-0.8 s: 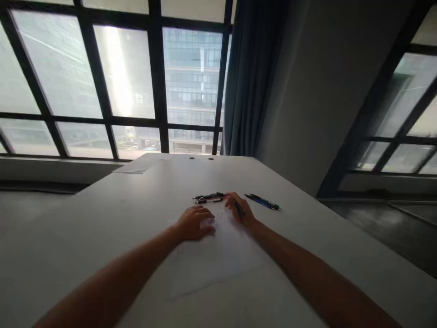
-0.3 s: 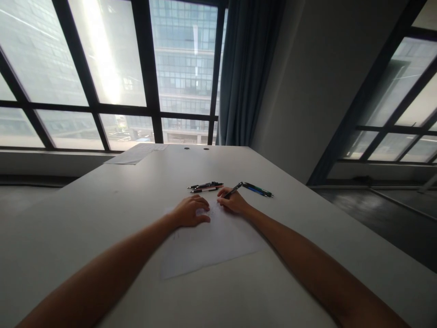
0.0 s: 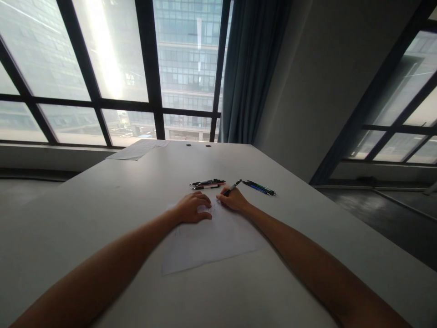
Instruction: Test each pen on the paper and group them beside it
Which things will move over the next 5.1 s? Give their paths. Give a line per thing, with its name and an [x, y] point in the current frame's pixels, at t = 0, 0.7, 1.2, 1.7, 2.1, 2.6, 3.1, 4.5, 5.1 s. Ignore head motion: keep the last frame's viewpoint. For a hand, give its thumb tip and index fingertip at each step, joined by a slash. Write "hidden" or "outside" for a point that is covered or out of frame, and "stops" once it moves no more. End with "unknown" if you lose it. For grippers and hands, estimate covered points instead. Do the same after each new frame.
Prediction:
dark green pen: [232, 188] [233, 191] [217, 195] [219, 193] [265, 176] [257, 184] [260, 184] [266, 190] [266, 190]
left hand: [213, 218]/[212, 209] [213, 217]/[211, 209] [211, 209]/[218, 195] [213, 214]/[217, 198] [213, 213]/[213, 208] [213, 213]/[212, 210] [212, 213]/[212, 210] [196, 191]/[200, 190] [197, 189]/[200, 188]
right hand: [217, 196]/[221, 198] [222, 188]/[221, 188] [221, 192]/[217, 181] [222, 184]/[219, 179] [262, 178]/[260, 171] [253, 186]/[253, 182] [253, 185]/[257, 185] [222, 192]/[221, 186] [223, 189]/[222, 188]

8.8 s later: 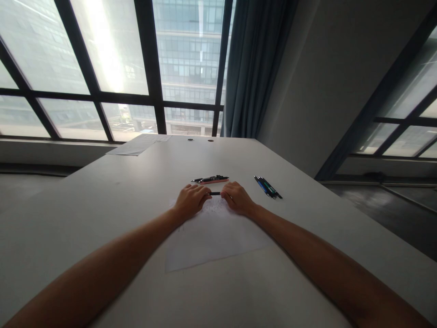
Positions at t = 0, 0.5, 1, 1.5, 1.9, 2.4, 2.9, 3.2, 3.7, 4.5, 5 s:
black and white pen: [209, 193] [208, 194] [207, 192] [208, 192] [207, 192] [203, 189] [203, 191] [203, 192] [205, 195] [204, 192] [193, 191]
left hand: [212, 196]/[209, 193] [210, 194]/[209, 194] [207, 192]/[205, 195] [207, 193]/[206, 196] [206, 193]/[205, 195] [204, 190]/[204, 189] [204, 193]/[205, 190] [204, 193]/[205, 192] [206, 195]/[208, 194] [206, 195]/[212, 192] [212, 193]/[202, 193]
right hand: [221, 192]/[223, 199] [219, 194]/[220, 198] [219, 192]/[219, 194] [218, 193]/[218, 193] [219, 192]/[220, 192] [224, 188]/[223, 187] [226, 185]/[222, 185] [230, 182]/[227, 181] [234, 188]/[226, 186] [218, 192]/[216, 193] [221, 195]/[220, 196]

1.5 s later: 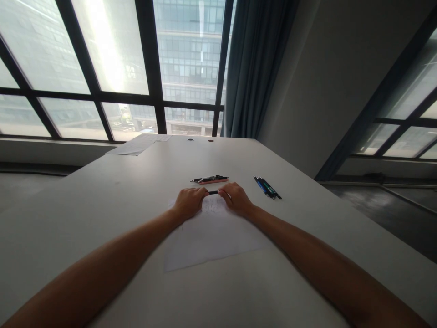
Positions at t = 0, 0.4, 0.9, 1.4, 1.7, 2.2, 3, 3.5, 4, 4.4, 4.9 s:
black and white pen: [207, 193] [206, 193] [203, 190] [203, 191] [203, 192] [204, 195] [203, 193] [192, 192] [190, 192] [193, 194] [193, 195]
left hand: [206, 194]/[205, 196] [205, 194]/[204, 196] [203, 191]/[203, 190] [203, 193]/[204, 191] [204, 193]/[204, 192] [206, 196]/[207, 195] [205, 196]/[211, 193] [211, 194]/[201, 194] [209, 192]/[206, 187] [209, 196]/[210, 195] [210, 197]/[211, 196]
right hand: [218, 194]/[217, 194] [219, 193]/[219, 193] [223, 189]/[223, 188] [225, 186]/[222, 186] [229, 183]/[226, 182] [233, 189]/[225, 187] [217, 193]/[216, 194] stops

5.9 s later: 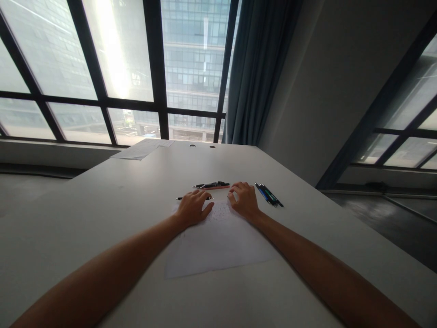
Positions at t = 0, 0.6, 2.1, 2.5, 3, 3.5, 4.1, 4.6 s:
black and white pen: [194, 198] [193, 199] [194, 202] [194, 209] [194, 209] [195, 198] stops
thin pen refill: hidden [218, 203] [224, 200] [226, 200] [226, 201] [223, 199] [223, 194] [220, 191]
left hand: [212, 203]/[211, 199] [215, 204]/[208, 204] [212, 204]/[212, 201] [201, 203]/[207, 202] [211, 210]/[208, 210] [205, 199]/[210, 196] [202, 198]/[208, 194] [204, 197]/[211, 192]
right hand: [231, 193]/[230, 194] [217, 205]/[215, 205] [232, 196]/[232, 198] [231, 196]/[230, 198] [229, 202]/[228, 202] [229, 198]/[228, 200] [231, 195]/[229, 197] [227, 193]/[223, 186]

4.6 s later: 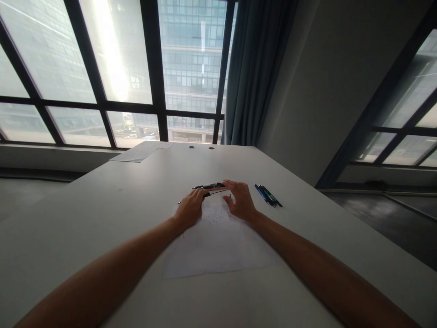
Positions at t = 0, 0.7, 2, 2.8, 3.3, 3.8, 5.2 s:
black and white pen: [194, 199] [195, 199] [198, 202] [197, 201] [198, 202] [200, 202] [205, 202]
left hand: [203, 198]/[210, 193] [205, 199]/[211, 194] [209, 204]/[216, 200] [204, 203]/[211, 198] [206, 204]/[213, 199] [205, 204]/[214, 199] [207, 206]/[217, 200]
right hand: [226, 194]/[221, 187] [230, 197]/[230, 199] [219, 201]/[219, 203] [225, 196]/[222, 196] [220, 200]/[217, 199] stops

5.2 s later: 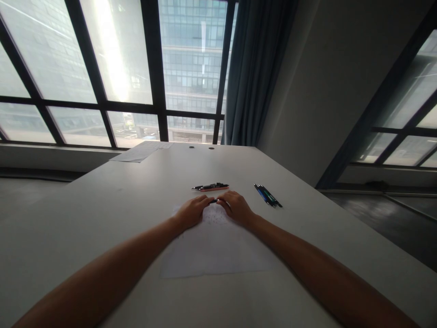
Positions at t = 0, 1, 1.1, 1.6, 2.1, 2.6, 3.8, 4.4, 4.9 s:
black and white pen: [204, 202] [205, 202] [205, 202] [205, 202] [207, 204] [207, 203] [230, 200] stops
left hand: [206, 206]/[216, 200] [200, 209]/[215, 201] [202, 208]/[216, 201] [201, 207]/[214, 200] [203, 208]/[216, 202] [204, 208]/[216, 201] [207, 204]/[208, 205] stops
right hand: [217, 201]/[216, 202] [218, 202]/[216, 202] [218, 201]/[219, 205] [218, 202]/[217, 201] [218, 203]/[218, 205] [217, 203]/[219, 205] [215, 211]/[227, 207] [213, 219]/[225, 210] [214, 219]/[224, 210]

